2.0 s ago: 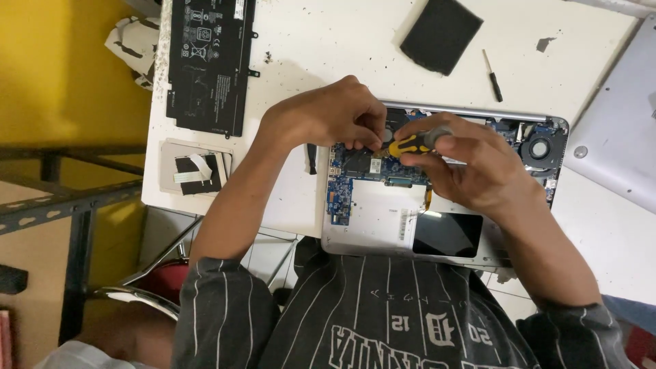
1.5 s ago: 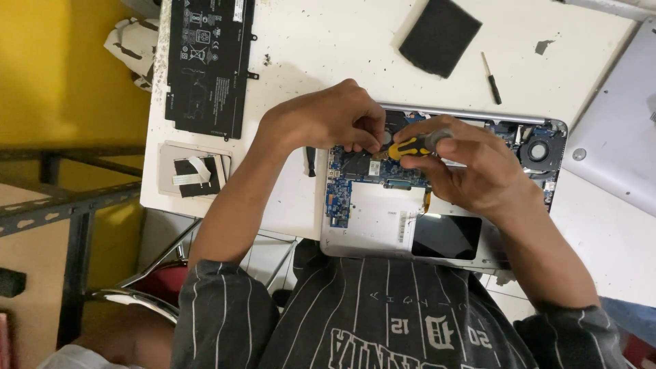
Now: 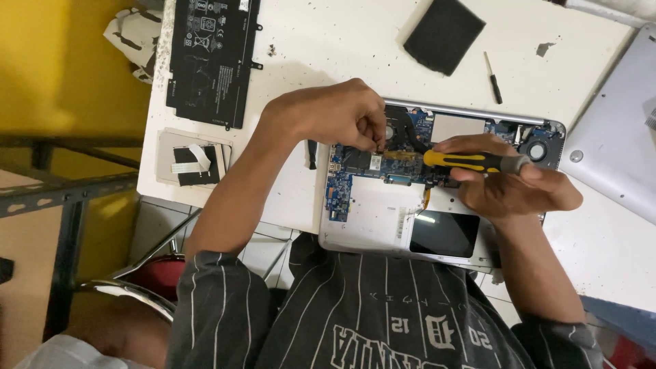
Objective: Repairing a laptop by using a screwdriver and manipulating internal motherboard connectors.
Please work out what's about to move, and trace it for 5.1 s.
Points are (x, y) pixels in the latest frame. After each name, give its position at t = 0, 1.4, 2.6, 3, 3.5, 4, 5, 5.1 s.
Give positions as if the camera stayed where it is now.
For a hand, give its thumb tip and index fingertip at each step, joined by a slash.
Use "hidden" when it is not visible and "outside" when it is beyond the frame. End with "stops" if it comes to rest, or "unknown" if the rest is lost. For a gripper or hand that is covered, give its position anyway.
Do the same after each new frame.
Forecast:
yellow and black screwdriver: (453, 160) (563, 170) (564, 176) (561, 171) (484, 164) (454, 146) (432, 147) (429, 147)
left hand: (373, 153)/(378, 147) (442, 160)/(444, 143) (443, 152)/(448, 137) (438, 152)/(461, 112) (380, 165)/(384, 155) (382, 149)/(378, 146) stops
right hand: (467, 158)/(510, 174) (600, 187)/outside (606, 197)/outside (603, 191)/outside (501, 166)/(573, 186) (465, 142)/(532, 152) (439, 144)/(498, 145) (436, 146)/(491, 146)

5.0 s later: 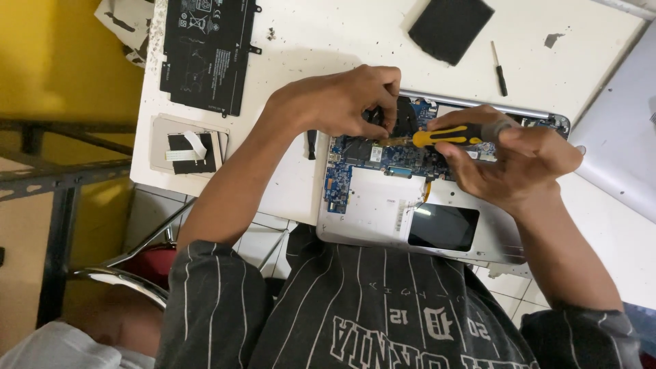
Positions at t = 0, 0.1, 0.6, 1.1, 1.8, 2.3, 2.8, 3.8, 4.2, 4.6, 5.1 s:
yellow and black screwdriver: (443, 136) (440, 136) (413, 147) (398, 144) hidden hidden (436, 135) (466, 139) (461, 141) stops
left hand: (384, 141)/(381, 137) (384, 141)/(382, 137) (385, 137)/(382, 136) (389, 140)/(381, 136) (374, 106)/(374, 111) (382, 128)/(383, 133) (368, 144)/(374, 132) (353, 145)/(377, 138) stops
right hand: (449, 134)/(515, 135) (446, 136)/(508, 136) (412, 167)/(448, 177) (424, 150)/(404, 155) (429, 137)/(408, 168) (440, 143)/(437, 186) (444, 143)/(443, 134) (473, 154)/(473, 136) (466, 152)/(468, 140) stops

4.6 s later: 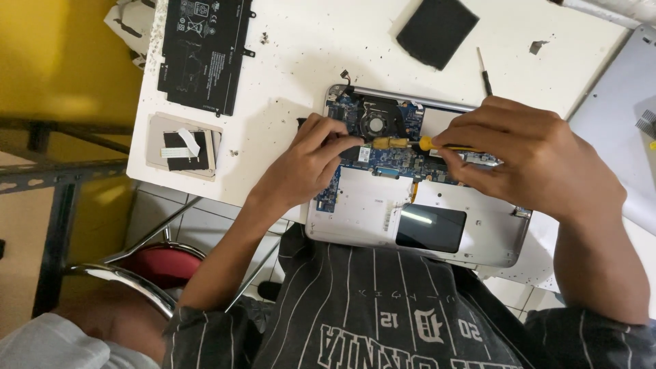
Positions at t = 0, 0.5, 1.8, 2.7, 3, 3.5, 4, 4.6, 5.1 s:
yellow and black screwdriver: (430, 145) (430, 145) (405, 157) (423, 163) (425, 165) (429, 165) (432, 164) (488, 165) (491, 162)
left hand: (339, 149)/(360, 141) (340, 151)/(360, 141) (336, 152)/(358, 142) (359, 146)/(367, 138) (358, 149)/(364, 141) (360, 152)/(365, 142) (344, 158)/(362, 145) (352, 154)/(365, 145) (346, 145)/(366, 147)
right hand: (438, 154)/(438, 142) (438, 156)/(436, 145) (437, 160)/(425, 163) (451, 171)/(429, 167) (446, 174)/(430, 168) (451, 170)/(433, 166) (448, 171)/(437, 166) (498, 178)/(498, 166) (496, 175)/(503, 164)

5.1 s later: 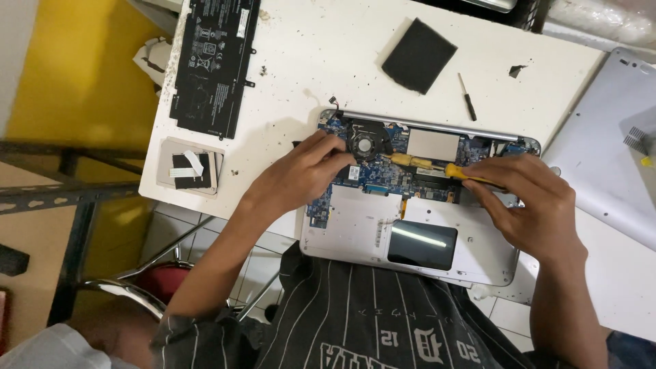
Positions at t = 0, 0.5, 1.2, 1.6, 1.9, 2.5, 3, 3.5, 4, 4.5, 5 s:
yellow and black screwdriver: (459, 172) (503, 169) (473, 158) (443, 148) (417, 126) (412, 125) (412, 128) (424, 131) stops
left hand: (330, 160)/(348, 162) (345, 166)/(351, 158) (365, 159)/(368, 156) (360, 153)/(361, 151) (361, 150)/(356, 147) (357, 149)/(353, 147) (347, 154)/(344, 152) (343, 166)/(348, 154) (350, 170)/(350, 161) stops
right hand: (465, 184)/(469, 173) (516, 173)/(552, 160) (488, 157)/(502, 156) (458, 140)/(460, 135) (434, 120)/(429, 103) (429, 121)/(422, 104) (429, 124)/(426, 107) (458, 127)/(447, 109) (459, 133)/(448, 114) stops

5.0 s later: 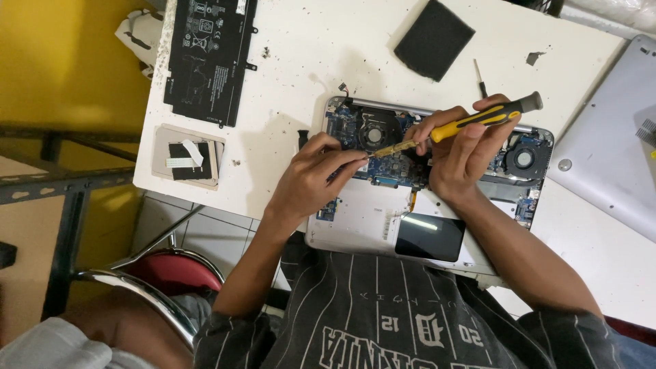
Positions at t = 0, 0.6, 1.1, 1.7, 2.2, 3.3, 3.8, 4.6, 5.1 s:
yellow and black screwdriver: (451, 129) (449, 136) (448, 139) (449, 139) (445, 147) (411, 163) (414, 151) (507, 139) (571, 191)
left hand: (363, 162)/(366, 156) (359, 161)/(362, 155) (359, 162)/(363, 155) (358, 162)/(361, 153) (364, 157)/(363, 155) (356, 157)/(354, 163) (356, 157)/(355, 160) (382, 172)/(374, 161) (419, 176)/(420, 163)
right hand: (487, 131)/(475, 111) (492, 139)/(475, 117) (492, 140)/(478, 120) (491, 140)/(478, 121) (481, 151)/(467, 127) (425, 167)/(418, 144) (440, 151)/(431, 131) (538, 123)/(528, 113) (558, 188)/(574, 182)

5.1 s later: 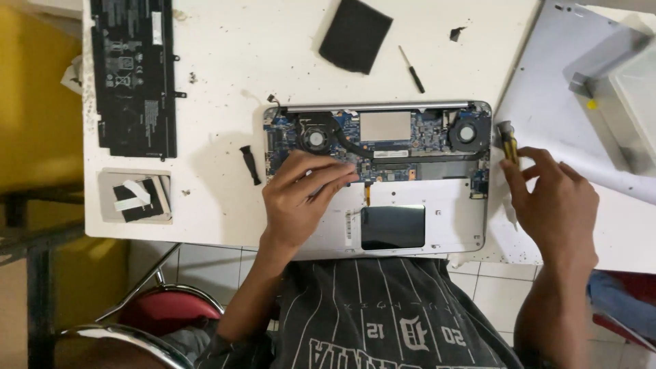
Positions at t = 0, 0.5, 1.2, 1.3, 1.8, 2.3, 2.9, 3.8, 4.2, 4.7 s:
yellow and black screwdriver: (510, 164) (509, 171) (507, 182) stops
small black precision screwdriver: (412, 70) (419, 75) (337, 173) (336, 174) (335, 173) (335, 175) (334, 170) hidden hidden hidden
left hand: (357, 176)/(351, 165) (365, 181)/(360, 170) (322, 186)/(307, 172) (322, 187)/(307, 172) (326, 185)/(309, 173) (327, 187)/(310, 175) (317, 175)/(311, 169) (289, 169)/(311, 165) (275, 171)/(297, 173) (319, 174)/(320, 162)
right hand: (505, 163)/(519, 154) (423, 88)/(438, 75) (338, 176)/(330, 165) (338, 176)/(331, 167) (337, 175)/(329, 168) (337, 177)/(328, 170) (319, 180)/(315, 167) (322, 157)/(328, 158) (312, 161)/(319, 163) (329, 158)/(336, 155)

